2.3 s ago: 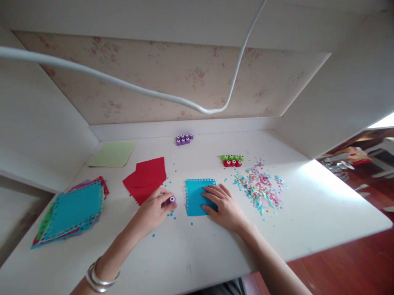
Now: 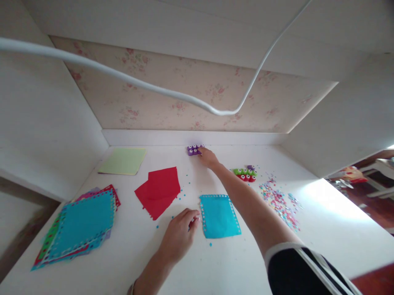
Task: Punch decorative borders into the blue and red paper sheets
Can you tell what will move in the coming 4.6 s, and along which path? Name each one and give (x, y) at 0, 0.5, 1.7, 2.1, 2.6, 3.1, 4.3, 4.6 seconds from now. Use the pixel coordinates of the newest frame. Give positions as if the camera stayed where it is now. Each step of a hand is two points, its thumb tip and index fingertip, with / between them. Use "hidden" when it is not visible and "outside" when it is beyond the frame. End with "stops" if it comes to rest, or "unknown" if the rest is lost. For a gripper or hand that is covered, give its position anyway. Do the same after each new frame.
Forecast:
blue paper sheet: (219, 216) (219, 216) (226, 206) (221, 207) (222, 208) (220, 211) stops
purple craft punch: (200, 152) (198, 194) (200, 216) (202, 218) (204, 219) (206, 221) (207, 224) (207, 224)
left hand: (197, 219)/(203, 216) (192, 212)/(194, 205) (199, 221)/(200, 211) (200, 223)/(202, 213) (202, 224)/(204, 213) (205, 228)/(207, 215) (204, 230)/(208, 223) (204, 230)/(208, 223)
right hand: (195, 155)/(195, 150) (201, 195)/(195, 183) (238, 193)/(238, 193) (233, 194)/(233, 194) (234, 195)/(233, 195) (231, 199)/(232, 189) (223, 222)/(217, 210) (223, 223)/(218, 211)

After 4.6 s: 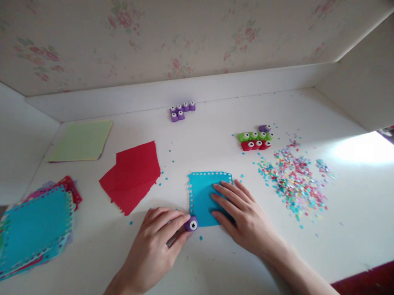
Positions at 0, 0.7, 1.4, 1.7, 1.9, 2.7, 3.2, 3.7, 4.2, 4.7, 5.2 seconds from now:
purple craft punch: (191, 224) (192, 224) (194, 224) (194, 227) (180, 226) (188, 232) (245, 142) (256, 127) stops
purple craft punch: (181, 116) (181, 116) (181, 116) (181, 116) (181, 116) (181, 116) (181, 116) (181, 116) (181, 116) (187, 121) (176, 204)
left hand: (188, 230)/(193, 219) (188, 230)/(192, 219) (196, 218)/(194, 228) (197, 218)/(194, 231) (183, 220)/(182, 227) (190, 238)/(193, 214) (182, 234)/(190, 224) (184, 228)/(193, 223) (181, 226)/(190, 221) (179, 224)/(186, 221) (173, 222)/(175, 201)
right hand: (217, 213)/(211, 198) (217, 214)/(211, 198) (217, 217)/(211, 200) (217, 218)/(211, 202) (217, 219)/(211, 202) (199, 254)/(183, 237) (253, 144)/(249, 140) (256, 125)/(258, 125) (204, 120)/(201, 110) (182, 123)/(181, 123) (171, 226)/(171, 204)

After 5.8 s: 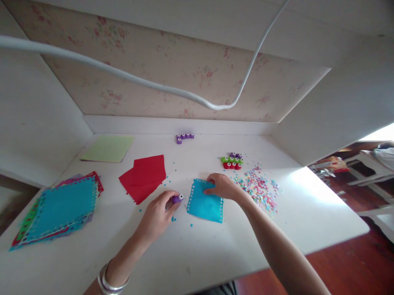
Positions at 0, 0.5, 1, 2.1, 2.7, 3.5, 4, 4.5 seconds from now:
blue paper sheet: (206, 201) (205, 198) (205, 200) (199, 208) stops
left hand: (178, 203)/(179, 195) (179, 200)/(181, 193) (179, 199)/(180, 193) (181, 202)/(184, 194) (180, 203)/(182, 194) (179, 203)/(181, 194) (180, 202)/(180, 191) (188, 191)/(186, 199)
right hand: (205, 191)/(207, 183) (213, 189)/(212, 193) (211, 190)/(212, 194) (202, 210)/(196, 197) (202, 209)/(195, 196) (202, 206)/(197, 195) (202, 208)/(197, 196) (202, 210)/(197, 198)

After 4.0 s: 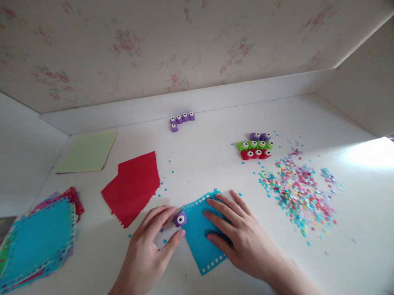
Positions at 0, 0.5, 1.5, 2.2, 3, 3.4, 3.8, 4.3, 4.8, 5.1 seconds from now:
blue paper sheet: (207, 230) (207, 230) (207, 230) (207, 230) (207, 230) (208, 236) (205, 225) (205, 225) (206, 222) (206, 213)
purple craft punch: (180, 219) (182, 227) (182, 238) (181, 239) (177, 235) (180, 228) (175, 226) (174, 226) (177, 226) (178, 227)
left hand: (177, 229)/(177, 210) (186, 214)/(186, 222) (191, 221)/(191, 226) (195, 225)/(191, 223) (176, 230)/(174, 211) (182, 228)/(183, 213) (181, 226)/(182, 210) (181, 225)/(183, 211) (182, 227)/(187, 215) (179, 224)/(184, 218)
right hand: (212, 235)/(202, 215) (212, 243)/(203, 220) (210, 253)/(203, 227) (211, 252)/(204, 226) (213, 243)/(207, 225) (194, 227)/(187, 219) (188, 227)/(181, 220) (189, 229)/(182, 224) (193, 228)/(186, 229) (192, 228)/(184, 230)

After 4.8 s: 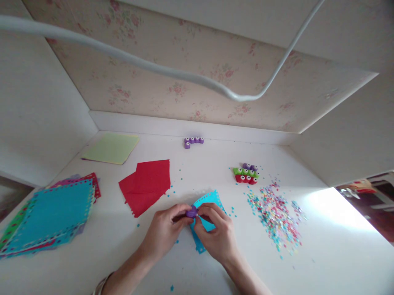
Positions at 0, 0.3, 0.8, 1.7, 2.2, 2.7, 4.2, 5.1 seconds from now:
blue paper sheet: (207, 220) (209, 212) (209, 210) (204, 211) (208, 213) (208, 213) (205, 219) (204, 226)
purple craft punch: (191, 212) (192, 213) (192, 212) (177, 198) (188, 210) (229, 179) (241, 165) (241, 165)
purple craft punch: (187, 145) (187, 145) (187, 145) (187, 145) (187, 145) (187, 145) (187, 144) (181, 206)
left hand: (191, 219)/(195, 210) (187, 217)/(192, 212) (188, 217)/(190, 216) (179, 203)/(178, 192) (188, 216)/(190, 202) (193, 229)/(198, 220) (184, 223)/(192, 218) (179, 212)/(183, 198)
right hand: (200, 219)/(196, 218) (200, 219)/(195, 217) (198, 219)/(193, 211) (212, 204)/(213, 191) (204, 215)/(201, 196) (234, 179)/(229, 174) (184, 147)/(185, 141) (185, 215)/(179, 198)

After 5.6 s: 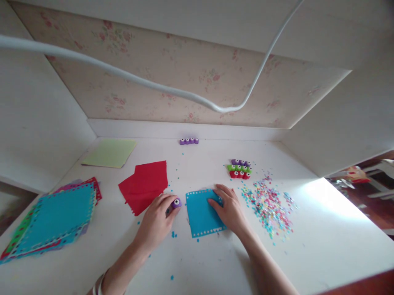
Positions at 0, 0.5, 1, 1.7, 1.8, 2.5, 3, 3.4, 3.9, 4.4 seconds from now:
blue paper sheet: (206, 212) (211, 214) (207, 217) (201, 223) stops
purple craft punch: (175, 204) (180, 201) (183, 204) (185, 204) (185, 203) (185, 202) (185, 202) (185, 199) (188, 202) (190, 209)
right hand: (211, 199)/(211, 192) (217, 195)/(217, 188) (213, 198)/(214, 190) (205, 218)/(197, 208) (205, 217)/(197, 208) (206, 219)/(197, 207) (206, 219)/(197, 207) (206, 219)/(197, 208) stops

